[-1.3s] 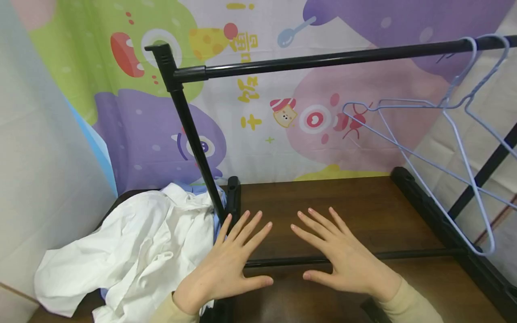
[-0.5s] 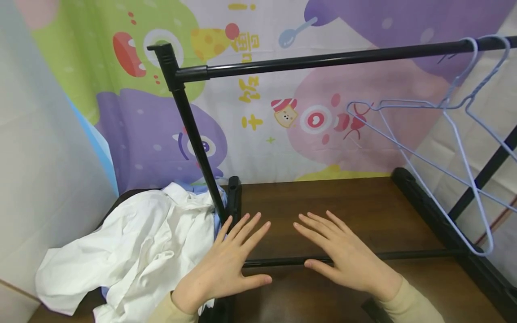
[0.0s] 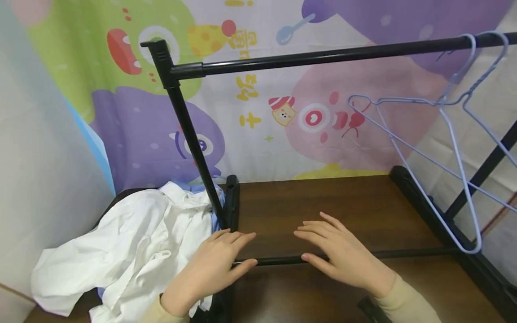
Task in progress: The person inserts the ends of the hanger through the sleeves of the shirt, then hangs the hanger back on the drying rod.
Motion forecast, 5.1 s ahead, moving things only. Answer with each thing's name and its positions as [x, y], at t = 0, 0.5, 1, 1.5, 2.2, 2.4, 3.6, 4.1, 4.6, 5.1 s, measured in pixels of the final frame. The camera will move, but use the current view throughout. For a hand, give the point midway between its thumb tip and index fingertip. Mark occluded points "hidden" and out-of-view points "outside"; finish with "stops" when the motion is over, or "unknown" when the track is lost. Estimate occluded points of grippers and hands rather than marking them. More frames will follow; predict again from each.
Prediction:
white button-up shirt: [139, 250] [139, 250] [139, 250] [139, 250] [144, 244] [143, 243] [155, 250] [158, 250] [169, 240] [198, 261]
left hand: [253, 243] [217, 226] [186, 217] [181, 227] [191, 231] [194, 235] [227, 262] [230, 253] [215, 244] [204, 238]
right hand: [294, 241] [285, 249] [264, 247] [241, 239] [223, 244] [221, 245] [219, 247] [225, 246] [240, 226] [257, 226]

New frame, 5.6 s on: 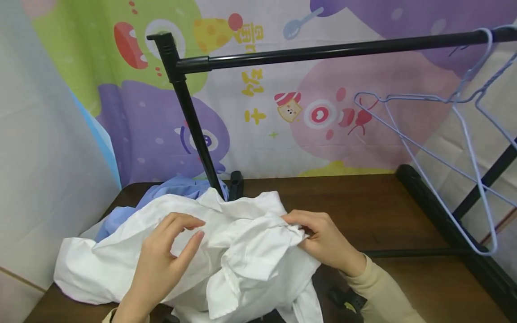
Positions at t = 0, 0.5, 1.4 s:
white button-up shirt: [212, 256] [223, 256] [236, 253]
left hand: [204, 223] [195, 209] [207, 218]
right hand: [281, 225] [295, 224] [305, 214]

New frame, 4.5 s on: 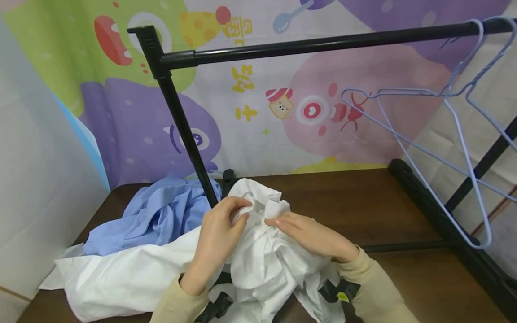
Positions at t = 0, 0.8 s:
white button-up shirt: [246, 260] [226, 260]
left hand: [247, 207] [275, 237]

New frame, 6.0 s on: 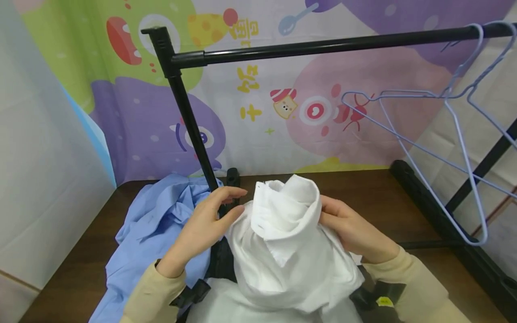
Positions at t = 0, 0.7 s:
left hand: [243, 198] [274, 229]

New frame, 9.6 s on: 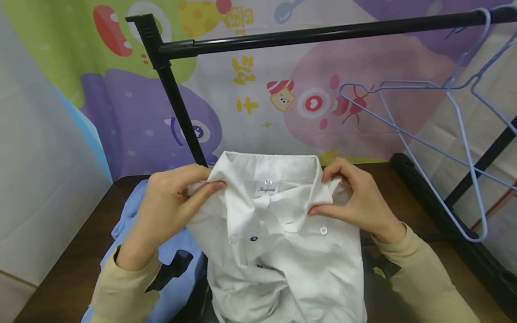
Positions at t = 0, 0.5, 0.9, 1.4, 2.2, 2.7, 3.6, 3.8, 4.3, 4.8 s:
white button-up shirt: [283, 244] [285, 248] [288, 254] stops
light blue wire hanger: [435, 135] [435, 135] [435, 135] [435, 135] [435, 135] [435, 135] [408, 128] [401, 127] [366, 128] [342, 128]
left hand: [220, 186] [228, 194] [243, 206] [247, 201] stops
right hand: [313, 196] [313, 181] [306, 193] [307, 197] [333, 178] [451, 168] [436, 159] [428, 155] [406, 157] [386, 159]

